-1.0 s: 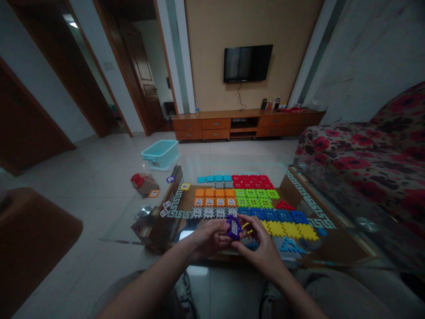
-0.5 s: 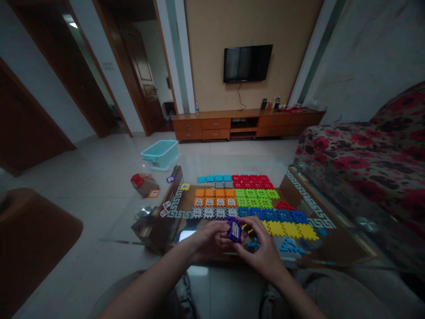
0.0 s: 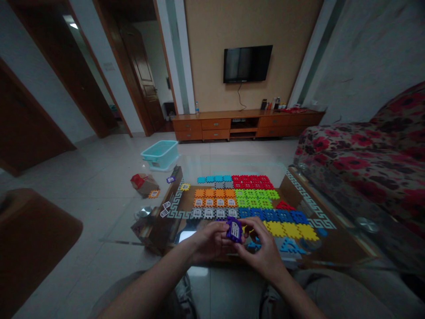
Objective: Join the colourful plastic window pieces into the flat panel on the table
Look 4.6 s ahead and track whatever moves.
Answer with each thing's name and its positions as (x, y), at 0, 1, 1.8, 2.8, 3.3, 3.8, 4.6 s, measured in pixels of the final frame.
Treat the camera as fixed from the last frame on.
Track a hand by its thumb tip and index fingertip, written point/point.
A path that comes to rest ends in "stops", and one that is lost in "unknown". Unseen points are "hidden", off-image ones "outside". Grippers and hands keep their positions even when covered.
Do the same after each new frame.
purple square window tile: (234, 230) (237, 225) (236, 226) (224, 241) (225, 237) stops
left hand: (229, 228)/(240, 228) (229, 234)/(232, 223) (229, 233)/(231, 227) (215, 250)/(216, 244) (217, 247)/(219, 240) (217, 247)/(219, 240) (218, 246)/(218, 237)
right hand: (241, 242)/(239, 223) (245, 234)/(245, 219) (243, 235)/(243, 220) (233, 250)/(230, 234) (234, 246)/(232, 229) stops

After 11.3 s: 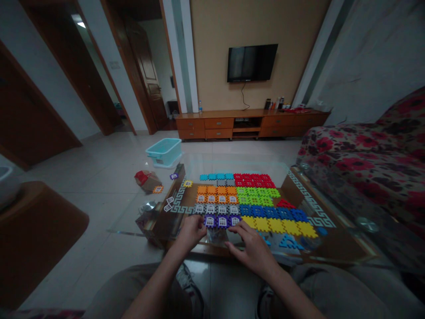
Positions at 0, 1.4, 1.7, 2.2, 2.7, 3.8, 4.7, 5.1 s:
purple square window tile: (173, 175) (173, 175) (173, 175) (173, 175) (175, 175) (175, 174) (194, 183) (229, 211)
left hand: (204, 229)/(205, 226) (204, 230)/(204, 226) (196, 217)/(194, 213) (182, 193)/(180, 190) (184, 182)/(180, 176) (180, 177)/(178, 175) (198, 184)/(193, 184) (229, 212)/(224, 209)
right hand: (230, 242)/(228, 231) (231, 244)/(227, 233) (231, 244)/(227, 233) (231, 246)/(225, 236) (231, 247)/(224, 236) (230, 246)/(224, 236) (233, 236)/(228, 229) (236, 224)/(234, 221)

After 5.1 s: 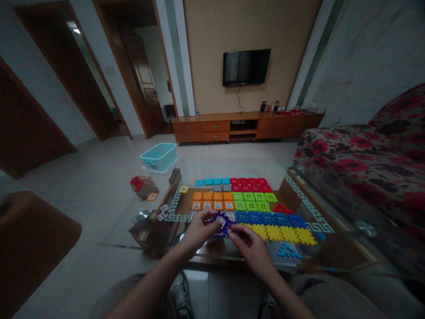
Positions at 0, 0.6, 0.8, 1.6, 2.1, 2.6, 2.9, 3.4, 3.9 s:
purple square window tile: (222, 222) (230, 229) (231, 227) (231, 232) (232, 234) (233, 235) stops
left hand: (224, 222)/(219, 218) (229, 230)/(226, 224) (232, 243)/(231, 214) (234, 246)/(235, 224) (233, 248)/(236, 224) (232, 248)/(237, 224) (232, 247)/(236, 225) (231, 248)/(238, 228) (230, 250)/(239, 229)
right hand: (231, 234)/(229, 230) (236, 228)/(235, 235) (239, 228)/(237, 233) (239, 236)/(234, 234) (239, 237)/(236, 237) (238, 236)/(235, 237) (239, 235)/(236, 233) (239, 236)/(236, 238) (238, 236)/(236, 240)

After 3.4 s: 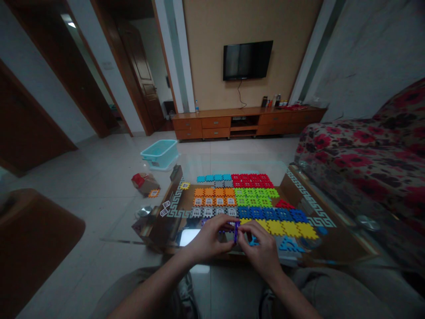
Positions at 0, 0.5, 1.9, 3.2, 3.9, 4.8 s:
purple square window tile: (236, 232) (235, 232) (190, 229) (193, 228) stops
left hand: (234, 243)/(241, 223) (233, 244)/(241, 224) (186, 236)/(195, 223) (183, 235)/(189, 226) (186, 232)/(189, 225) (187, 232)/(190, 222)
right hand: (241, 231)/(239, 233) (240, 231)/(239, 235) (233, 233)/(233, 240) (231, 238)/(231, 245) stops

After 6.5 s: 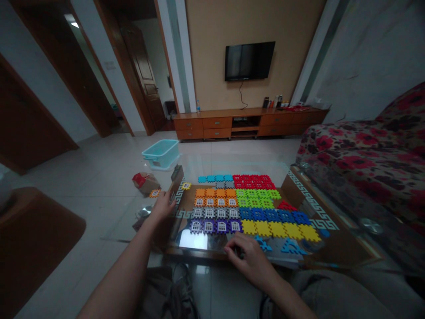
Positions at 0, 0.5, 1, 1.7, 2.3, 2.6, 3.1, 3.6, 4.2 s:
yellow square window tile: (186, 186) (186, 186) (184, 185) (188, 184) (202, 184) (206, 182) (208, 180) (209, 182) (210, 183)
left hand: (175, 200)/(173, 196) (189, 194)/(189, 187) (187, 192)/(188, 190) (189, 187)/(186, 182) (204, 184)/(201, 183) (207, 183)/(203, 178) (205, 182)/(204, 178) (208, 184)/(206, 185) (207, 185)/(205, 186)
right hand: (230, 248)/(230, 255) (228, 250)/(227, 256) (227, 251)/(226, 256) (222, 253)/(222, 258) (214, 239)/(213, 243) (209, 266)/(208, 268) (203, 279)/(201, 274) (203, 278)/(202, 275) (205, 276)/(204, 276)

